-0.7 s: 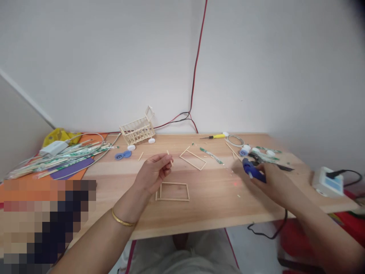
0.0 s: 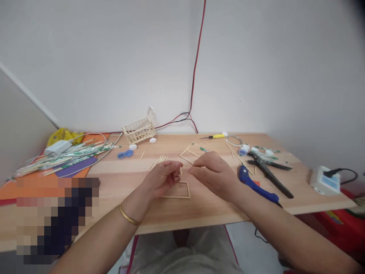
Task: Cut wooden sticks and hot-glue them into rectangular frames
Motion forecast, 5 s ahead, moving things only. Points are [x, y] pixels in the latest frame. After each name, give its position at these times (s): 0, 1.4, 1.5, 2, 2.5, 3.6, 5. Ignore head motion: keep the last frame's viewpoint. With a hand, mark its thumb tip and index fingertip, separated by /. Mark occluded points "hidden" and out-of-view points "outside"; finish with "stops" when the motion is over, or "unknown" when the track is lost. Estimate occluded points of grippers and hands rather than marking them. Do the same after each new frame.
short wooden stick: [181, 171] [166, 188] [166, 188] [165, 186] stops
left hand: [181, 164]/[181, 168] [163, 199]/[167, 182] [162, 199]/[167, 181] [162, 199]/[167, 180] [163, 201]/[167, 181] [162, 198]/[166, 185] [160, 193]/[161, 195]
right hand: [196, 173]/[190, 174] [170, 192]/[166, 194] stops

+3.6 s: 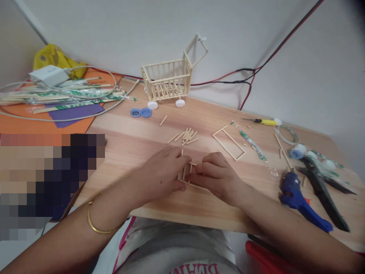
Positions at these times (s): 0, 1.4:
left hand: [184, 185]/[191, 169] [183, 178]/[185, 182]

